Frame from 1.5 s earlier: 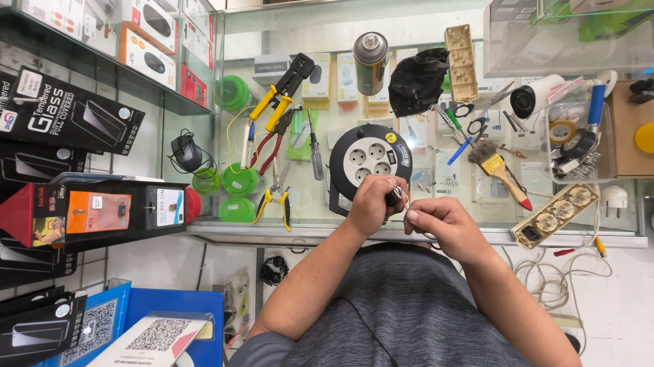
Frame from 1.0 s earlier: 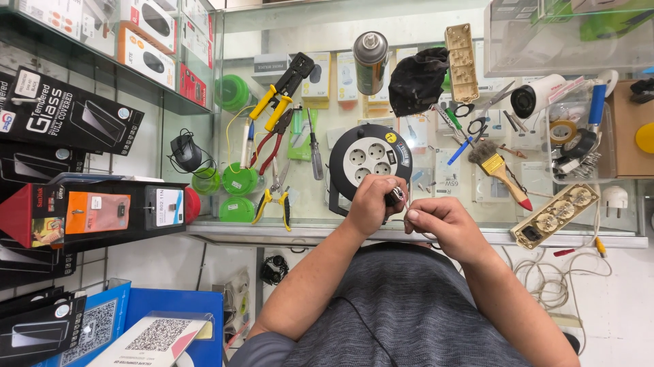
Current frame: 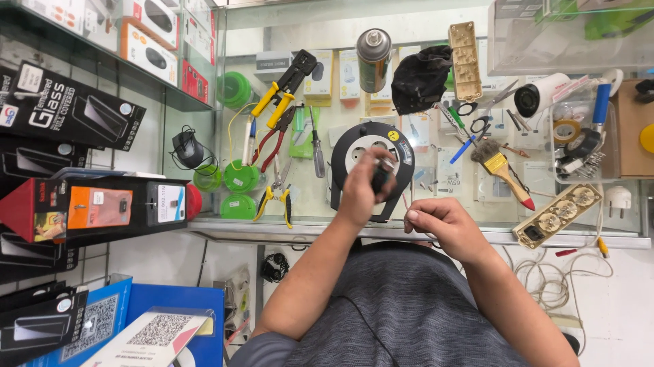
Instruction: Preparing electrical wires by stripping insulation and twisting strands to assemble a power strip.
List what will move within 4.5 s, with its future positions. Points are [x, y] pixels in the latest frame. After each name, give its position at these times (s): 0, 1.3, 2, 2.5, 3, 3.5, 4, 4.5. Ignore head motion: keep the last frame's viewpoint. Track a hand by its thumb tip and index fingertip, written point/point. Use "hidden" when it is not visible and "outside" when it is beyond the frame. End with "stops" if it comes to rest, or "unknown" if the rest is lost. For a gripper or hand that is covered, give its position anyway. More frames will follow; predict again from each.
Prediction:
teal lighter: [381, 176] [302, 179] stops
white power cable of the reel: [409, 208] [420, 218] [409, 221] [454, 238] [455, 245] [425, 215] [471, 220] [442, 229]
left hand: [370, 159]/[394, 161] [311, 156]/[318, 154] [386, 204]/[388, 217] [274, 169]/[280, 167] [437, 182]/[441, 178] [488, 237]/[495, 226] [469, 212]/[478, 200] [308, 172]/[304, 163]
right hand: [407, 213]/[403, 230] [422, 236]/[432, 254] [411, 218]/[407, 225] [536, 205]/[524, 187] [524, 266]/[529, 253] [588, 253]/[599, 242] [563, 238]/[555, 233] [452, 179]/[451, 170]

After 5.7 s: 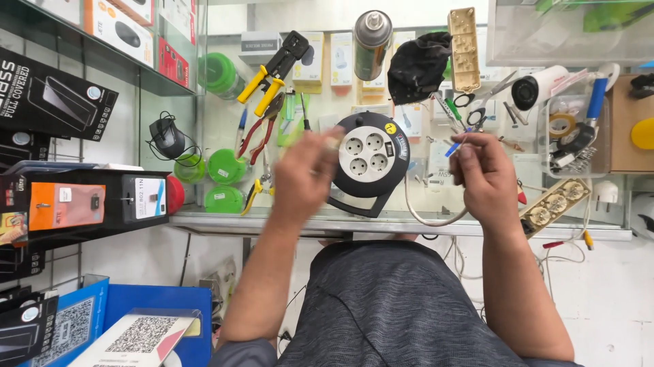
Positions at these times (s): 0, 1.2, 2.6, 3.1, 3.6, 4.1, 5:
white test probe with yellow wire: [332, 142] [411, 164] [432, 158] hidden hidden hidden [360, 178]
blue and clear tester pen: [242, 124] [242, 124] [278, 171] [433, 177] [434, 183] [430, 184] [414, 202]
left hand: [337, 152]/[343, 135] [408, 169]/[412, 155] [275, 167]/[282, 148] [431, 185]/[435, 168] [426, 188]/[432, 174] [422, 191]/[429, 177] [341, 162]/[357, 151]
right hand: [466, 149]/[456, 140] [432, 164]/[428, 161] [485, 168]/[482, 169] [451, 182]/[450, 178] [452, 190]/[453, 179] [448, 182]/[449, 179] [452, 200]/[451, 197]

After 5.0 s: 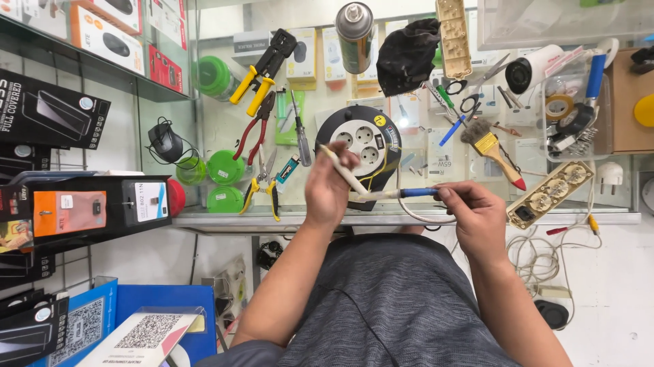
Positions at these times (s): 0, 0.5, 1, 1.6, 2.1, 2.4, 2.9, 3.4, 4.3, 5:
white test probe with yellow wire: [345, 171] [209, 166] [271, 189] [316, 142] [326, 134] [325, 129] [325, 130] [333, 132] [351, 126] [352, 117]
blue and clear tester pen: [403, 193] [436, 188] [440, 190] [425, 195] [421, 185] stops
left hand: [326, 156]/[342, 144] [197, 160]/[191, 129] [299, 184]/[309, 197] [333, 142]/[329, 146] [339, 140]/[331, 140] [340, 132]/[330, 145] [342, 133]/[328, 140] [348, 135]/[336, 139] [365, 132]/[344, 142] [368, 128]/[349, 131]
right hand: [440, 189]/[439, 186] [475, 180]/[473, 184] [476, 180]/[475, 182] [459, 184]/[456, 185] [457, 176]/[457, 175] stops

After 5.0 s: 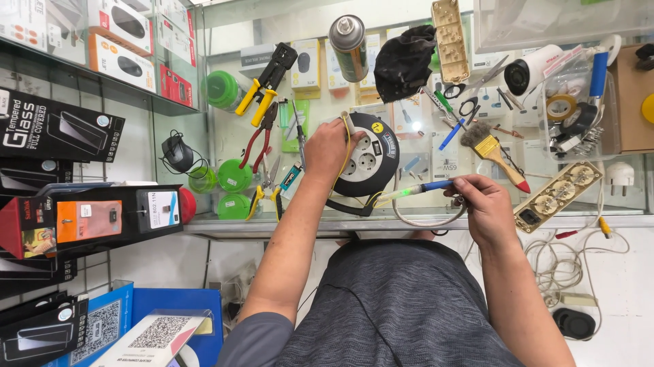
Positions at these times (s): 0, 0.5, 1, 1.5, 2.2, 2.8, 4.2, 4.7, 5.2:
white test probe with yellow wire: [348, 124] [353, 127] [359, 118] [323, 161] [329, 160] [331, 161] [351, 157] [349, 147] [351, 152]
left hand: [364, 134]/[346, 137] [366, 134]/[356, 133] [374, 129]/[355, 134] [339, 166]/[330, 168] [343, 167]/[327, 172] [348, 166]/[338, 165] [363, 162]/[351, 162] [364, 155]/[348, 162] [370, 156]/[353, 160]

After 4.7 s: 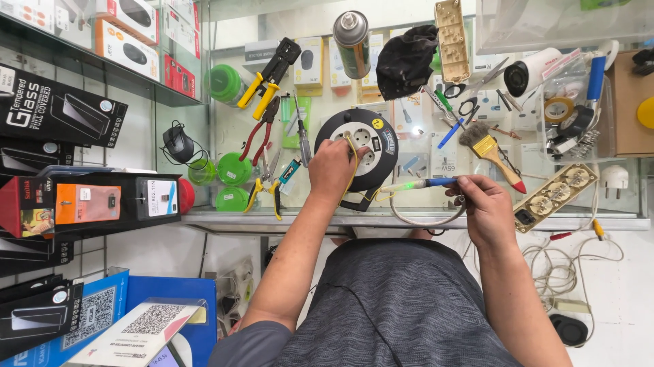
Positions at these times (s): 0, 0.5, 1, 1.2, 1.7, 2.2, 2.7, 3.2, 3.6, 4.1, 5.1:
white test probe with yellow wire: [349, 142] [351, 146] [361, 144] [367, 138] [289, 153] [312, 192] [366, 192] [379, 211] [384, 211] [347, 194] [322, 127]
blue and clear tester pen: [422, 183] [423, 185] [423, 185] [423, 184] [423, 183] [410, 187] [402, 165] [417, 184] [421, 184] [414, 187] [421, 191]
left hand: [364, 150]/[348, 157] [369, 151]/[353, 155] [375, 151]/[359, 152] [378, 149]/[362, 151] [295, 149]/[309, 142] [329, 179]/[331, 170] [386, 180]/[386, 170] [399, 196]/[400, 186] [404, 196]/[405, 184] [365, 178]/[367, 163] [337, 131]/[323, 146]
right hand: [462, 178]/[459, 178] [463, 178]/[459, 178] [464, 179]/[460, 179] [463, 178]/[459, 178] [463, 177]/[459, 176] [446, 176]/[445, 177] [451, 179]/[472, 143] [448, 177]/[445, 165] [445, 173]/[446, 171] [449, 166]/[450, 169] [456, 170]/[456, 171]

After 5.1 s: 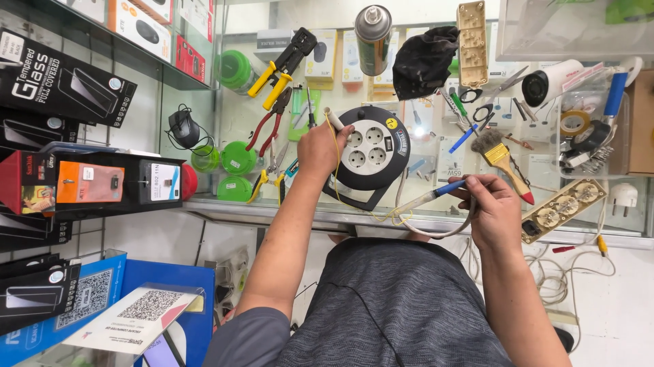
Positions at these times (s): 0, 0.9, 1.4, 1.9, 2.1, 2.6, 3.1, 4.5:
white test probe with yellow wire: [335, 122] [362, 118] [339, 134] [340, 147] [341, 145] [359, 145] [363, 141] [346, 118]
left hand: [351, 128]/[335, 142] [376, 128]/[358, 131] [356, 139]/[341, 145] [354, 155]/[336, 163] [355, 150]/[339, 159] [374, 151]/[358, 157] [378, 149]/[357, 157] [361, 129]/[343, 134]

